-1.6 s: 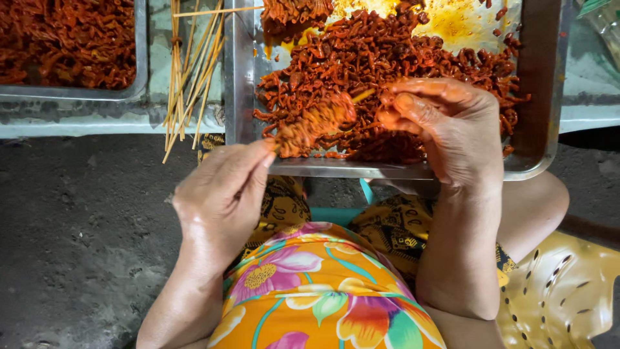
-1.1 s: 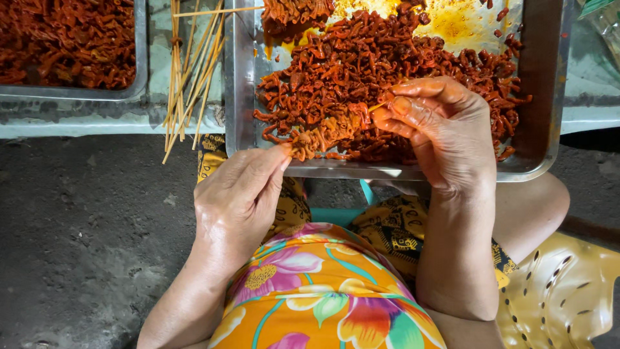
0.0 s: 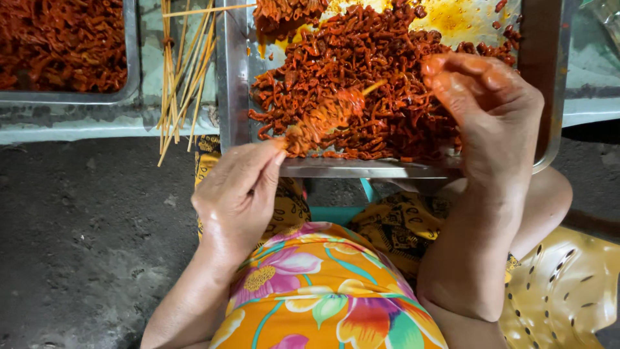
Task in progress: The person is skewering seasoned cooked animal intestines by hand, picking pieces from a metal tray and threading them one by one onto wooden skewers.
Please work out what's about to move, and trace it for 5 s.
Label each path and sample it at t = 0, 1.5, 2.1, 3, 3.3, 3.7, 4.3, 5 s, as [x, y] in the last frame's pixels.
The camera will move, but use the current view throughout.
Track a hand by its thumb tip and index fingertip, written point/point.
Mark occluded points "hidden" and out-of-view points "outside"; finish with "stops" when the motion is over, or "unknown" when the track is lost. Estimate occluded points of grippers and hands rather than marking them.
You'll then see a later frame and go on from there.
wooden skewer threaded with intestines: [326, 116] [304, 97] [306, 99] [305, 101] [307, 101] [306, 102] [320, 118] [324, 120]
red seasoned intestine piece: hidden hidden hidden hidden hidden [365, 108] [382, 92] [376, 91]
left hand: [280, 152]/[275, 144] [257, 134]/[249, 131] [262, 136]/[253, 128] [263, 139]/[255, 131] [265, 138]/[256, 130] [262, 136]/[255, 130] [274, 150]/[268, 141] [277, 149]/[273, 138]
right hand: [438, 81]/[446, 60] [454, 97]/[455, 81] [407, 108]/[410, 90] [353, 131]/[357, 113] [326, 130]/[330, 123] [373, 110]/[377, 96] [399, 90]/[408, 75] [399, 96]/[408, 79]

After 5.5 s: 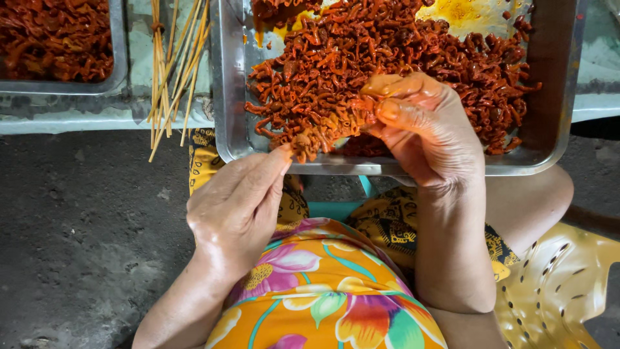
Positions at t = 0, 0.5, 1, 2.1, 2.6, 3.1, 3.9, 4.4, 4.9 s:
wooden skewer threaded with intestines: [333, 128] [325, 118] [307, 100] [317, 107] [342, 126] [345, 125] [343, 118] [350, 115] [345, 116]
left hand: [283, 164]/[282, 148] [277, 151]/[273, 141] [262, 142]/[255, 133] [271, 144]/[263, 135] [290, 157]/[285, 146] [290, 159]/[287, 145] [296, 157]/[290, 146] [301, 160]/[296, 149] [303, 161]/[297, 154]
right hand: [394, 110]/[398, 92] [440, 75]/[439, 64] [328, 141]/[322, 111] [412, 82]/[419, 70] [423, 90]/[422, 75] [424, 99]/[422, 83] [426, 81]/[396, 70] [344, 127]/[352, 89] [348, 139]/[355, 77]

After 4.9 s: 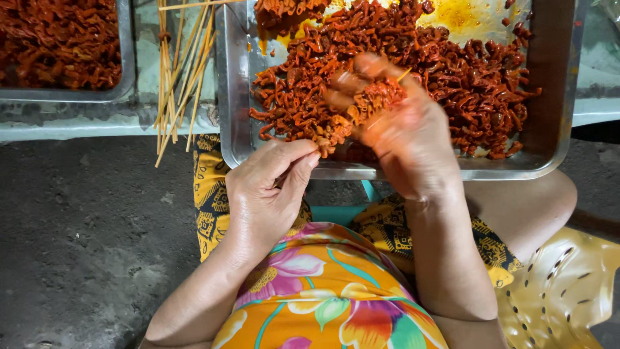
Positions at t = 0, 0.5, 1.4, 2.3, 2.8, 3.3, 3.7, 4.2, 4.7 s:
wooden skewer threaded with intestines: [359, 111] [352, 114] [334, 96] [338, 107] [365, 131] [366, 132] [369, 133] [370, 121] [346, 108]
red seasoned intestine piece: hidden hidden hidden [424, 99] [429, 92] [427, 105] [426, 108] [408, 102] hidden
left hand: [316, 154]/[311, 147] [316, 152]/[311, 143] [293, 134]/[287, 126] [298, 142]/[292, 135] [322, 160]/[318, 149] [323, 160]/[319, 150] [322, 161]/[320, 148] [325, 155]/[326, 143] [301, 143]/[296, 138]
right hand: [363, 133]/[371, 72] [385, 91]/[372, 79] [420, 105]/[427, 91] [438, 105]/[441, 93] [453, 98]/[452, 87] [455, 104]/[451, 91] [447, 109]/[451, 95] [439, 103]/[441, 80] [425, 104]/[430, 90]

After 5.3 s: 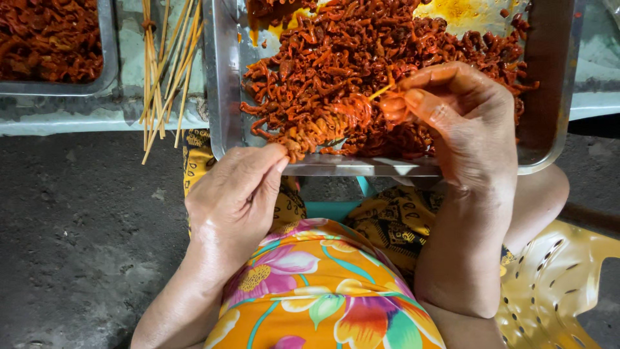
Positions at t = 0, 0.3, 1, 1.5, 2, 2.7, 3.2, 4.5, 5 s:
wooden skewer threaded with intestines: [326, 125] [328, 127] [330, 131] [331, 131] [334, 131] [327, 127] [330, 135] [331, 138] [350, 166]
left hand: [284, 158]/[280, 149] [285, 161]/[281, 152] [285, 166]/[281, 155] [289, 164]/[283, 153] [288, 163]/[284, 153] [280, 160]/[275, 152] [284, 165]/[282, 155] [283, 171]/[280, 165] [293, 192]/[291, 188]
right hand: [413, 96]/[414, 81] [409, 99]/[410, 79] [418, 85]/[416, 71] [410, 93]/[409, 71] [414, 92]/[411, 77] [419, 96]/[417, 77] [409, 98]/[414, 79] [432, 106]/[431, 88] [424, 117]/[427, 100]

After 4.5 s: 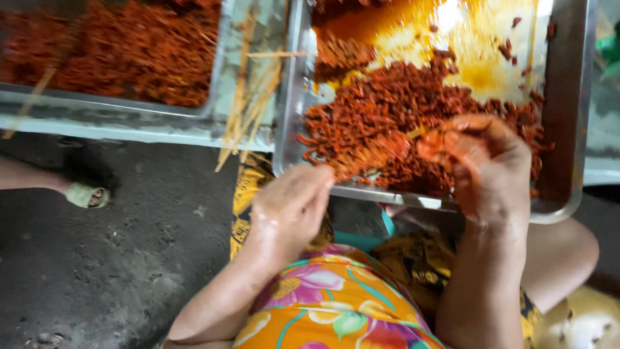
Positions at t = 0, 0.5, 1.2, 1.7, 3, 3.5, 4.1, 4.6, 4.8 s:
wooden skewer threaded with intestines: [371, 155] [386, 177] [364, 176] [376, 166] [369, 152] [370, 152] [376, 153] [369, 143] [374, 145]
left hand: [329, 179]/[328, 173] [335, 197]/[335, 192] [327, 204]/[326, 191] [327, 191]/[329, 190] [328, 181]/[335, 166] [330, 176]/[332, 165] [336, 178]/[338, 167] [329, 170]/[327, 162] [329, 175]/[328, 165]
right hand: [458, 138]/[458, 123] [452, 149]/[454, 135] [447, 148]/[444, 129] [443, 145]/[444, 116] [408, 145]/[407, 125] [437, 132]/[423, 122] [423, 135]/[411, 133] [412, 151]/[399, 152] [426, 133]/[420, 126]

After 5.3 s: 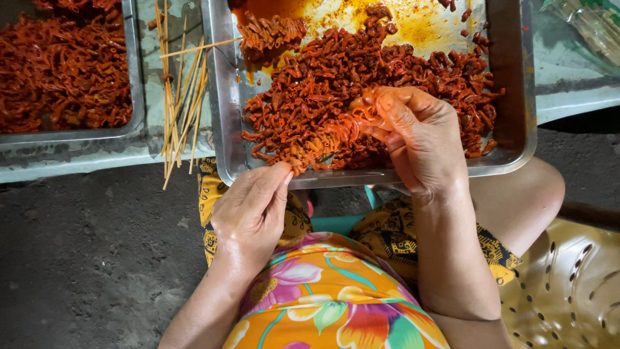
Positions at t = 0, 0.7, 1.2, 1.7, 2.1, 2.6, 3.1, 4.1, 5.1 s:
wooden skewer threaded with intestines: [326, 141] [323, 150] [301, 123] [298, 131] [302, 120] [300, 116] stops
left hand: [287, 174]/[284, 165] [287, 179]/[284, 171] [273, 160]/[269, 156] [275, 163]/[273, 158] [279, 150]/[276, 147] [277, 152]/[270, 147] [277, 154]/[271, 148] [278, 150]/[271, 146] [277, 148]/[271, 144]
right hand: [388, 95]/[383, 92] [369, 126]/[365, 117] [357, 148]/[359, 130] [414, 142]/[420, 129] [456, 130]/[463, 116] [385, 163]/[372, 148] [369, 113]/[361, 88] [424, 110]/[425, 100] [433, 126]/[438, 121]

